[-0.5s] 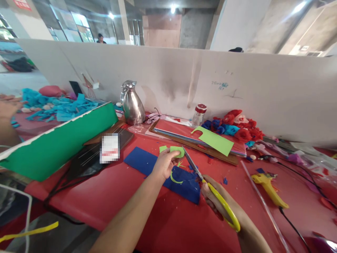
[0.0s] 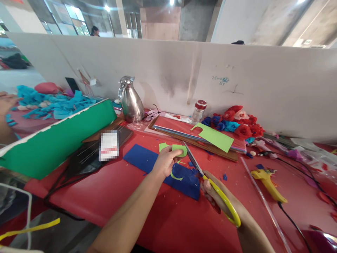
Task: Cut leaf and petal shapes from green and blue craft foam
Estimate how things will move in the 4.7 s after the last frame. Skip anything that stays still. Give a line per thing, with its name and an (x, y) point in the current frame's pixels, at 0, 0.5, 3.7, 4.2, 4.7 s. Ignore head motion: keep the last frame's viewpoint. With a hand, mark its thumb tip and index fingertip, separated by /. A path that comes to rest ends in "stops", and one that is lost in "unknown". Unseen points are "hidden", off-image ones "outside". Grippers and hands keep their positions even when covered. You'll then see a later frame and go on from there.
green foam leaf piece: (180, 150) (182, 152) (180, 152) (185, 156) (167, 141)
left hand: (185, 151)/(182, 151) (187, 153)/(184, 151) (184, 154)/(182, 152) (186, 155)/(183, 157) (171, 140)/(169, 144)

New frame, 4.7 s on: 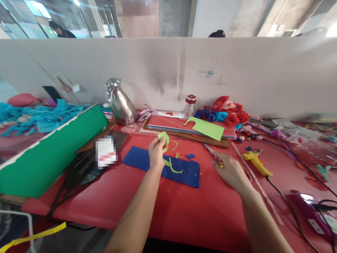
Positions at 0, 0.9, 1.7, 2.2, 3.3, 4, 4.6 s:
yellow-handled scissors: (217, 159) (226, 168) stops
green foam leaf piece: (164, 138) (159, 145) (146, 141) (148, 140) (145, 140) (176, 141) (182, 144)
green foam leaf piece: (162, 145) (162, 145) (159, 146) (171, 141) (157, 143) (194, 139) (187, 144)
left hand: (167, 137)/(166, 141) (161, 145)/(159, 150) (148, 143)/(147, 142) (151, 141)/(150, 141) (146, 142)/(136, 135) (178, 143)/(176, 141) (185, 147)/(182, 144)
right hand: (215, 160)/(211, 156) (171, 169)/(168, 169) (166, 146)/(168, 142) (172, 142)/(173, 142) (161, 149)/(162, 145) (192, 144)/(192, 145) (186, 147)/(188, 148)

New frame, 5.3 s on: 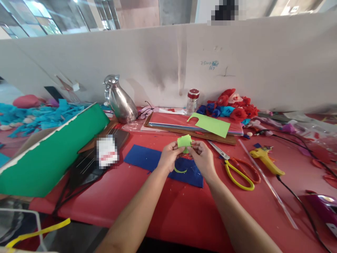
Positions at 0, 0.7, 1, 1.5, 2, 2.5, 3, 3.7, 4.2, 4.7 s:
green foam leaf piece: (184, 143) (170, 140) (172, 142) (173, 140) (175, 142) (172, 143) (172, 143) (174, 143) (173, 139) (175, 139)
green foam leaf piece: (185, 143) (171, 140) (173, 142) (174, 140) (174, 142) (173, 143) (173, 143) (175, 143) (174, 138) (176, 138)
left hand: (187, 147)/(184, 143) (170, 139)/(169, 137) (172, 145)/(173, 143) (172, 142)/(172, 140) (167, 144)/(174, 138) (169, 147)/(170, 146) (171, 148)/(172, 146) (170, 146)/(172, 146) (178, 142)/(174, 143) (176, 141)/(175, 140)
right hand: (189, 146)/(192, 145) (184, 148)/(184, 142) (175, 145)/(173, 141) (176, 142)/(176, 142) (175, 143)/(177, 138) (176, 145)/(176, 143) (177, 146)/(173, 139) (178, 144)/(177, 138) (177, 139)/(177, 142) (179, 138)/(180, 141)

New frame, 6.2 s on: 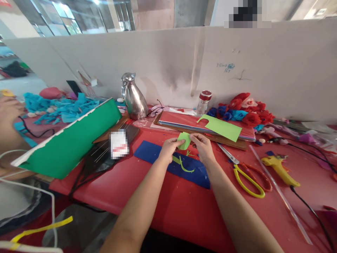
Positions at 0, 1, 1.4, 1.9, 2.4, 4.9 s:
yellow-handled scissors: (241, 172) (241, 172) (241, 172) (241, 172) (241, 172) (230, 163)
green foam leaf piece: (183, 141) (180, 141) (173, 139) (186, 140) (185, 139) (182, 138)
green foam leaf piece: (184, 141) (189, 138) (191, 138) (187, 140) (186, 138) (183, 137)
left hand: (187, 140)/(185, 142) (185, 139)/(182, 141) (175, 140)/(173, 139) (185, 139)/(184, 139) (185, 138)/(180, 139) (183, 139)/(178, 139)
right hand: (190, 135)/(190, 136) (194, 133)/(194, 136) (196, 134)/(197, 136) (192, 135)/(193, 136) (192, 135)/(192, 137) (225, 169)/(218, 160)

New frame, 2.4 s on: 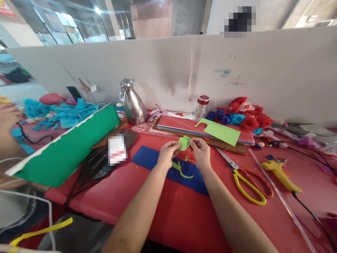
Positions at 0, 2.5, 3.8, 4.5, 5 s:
yellow-handled scissors: (241, 178) (229, 168) (214, 170) (214, 170) (231, 173)
green foam leaf piece: (184, 143) (178, 143) (183, 145) (184, 145) (168, 138)
green foam leaf piece: (185, 143) (180, 142) (184, 145) (184, 144) (172, 148)
left hand: (183, 143)/(179, 144) (181, 144)/(177, 144) (186, 148)/(179, 148) (186, 148)/(180, 147) (169, 141)/(167, 144)
right hand: (190, 140)/(190, 141) (224, 174)/(218, 164) (212, 174)/(204, 166) (205, 171)/(203, 166) (229, 172)/(228, 165)

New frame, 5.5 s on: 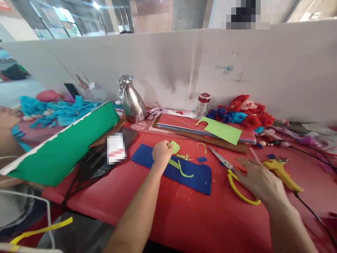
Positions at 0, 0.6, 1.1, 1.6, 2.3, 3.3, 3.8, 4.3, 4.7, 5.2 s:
green foam scrap strips: (180, 168) (180, 168) (180, 159) (177, 155) (185, 155) (181, 146) (177, 144) (173, 143) (175, 143) (177, 144)
thin curved green foam sliver: (204, 146) (204, 146) (204, 146) (204, 146) (204, 146) (204, 146) (192, 148) (192, 150) stops
left hand: (173, 145)/(171, 146) (175, 154)/(174, 154) (173, 167)/(175, 164) (174, 160)/(177, 156) (178, 153)/(183, 154) (187, 146)/(181, 147) (182, 150)/(181, 143) (178, 149)/(178, 143) (181, 148)/(180, 144) (186, 146)/(181, 147)
right hand: (233, 166)/(233, 163) (188, 177)/(187, 171) (191, 156)/(188, 155) (185, 156)/(183, 156) (192, 155)/(189, 155) (186, 152)/(183, 152) (201, 143)/(197, 144) (189, 156)/(188, 153) (197, 146)/(194, 148) (200, 156)/(199, 149)

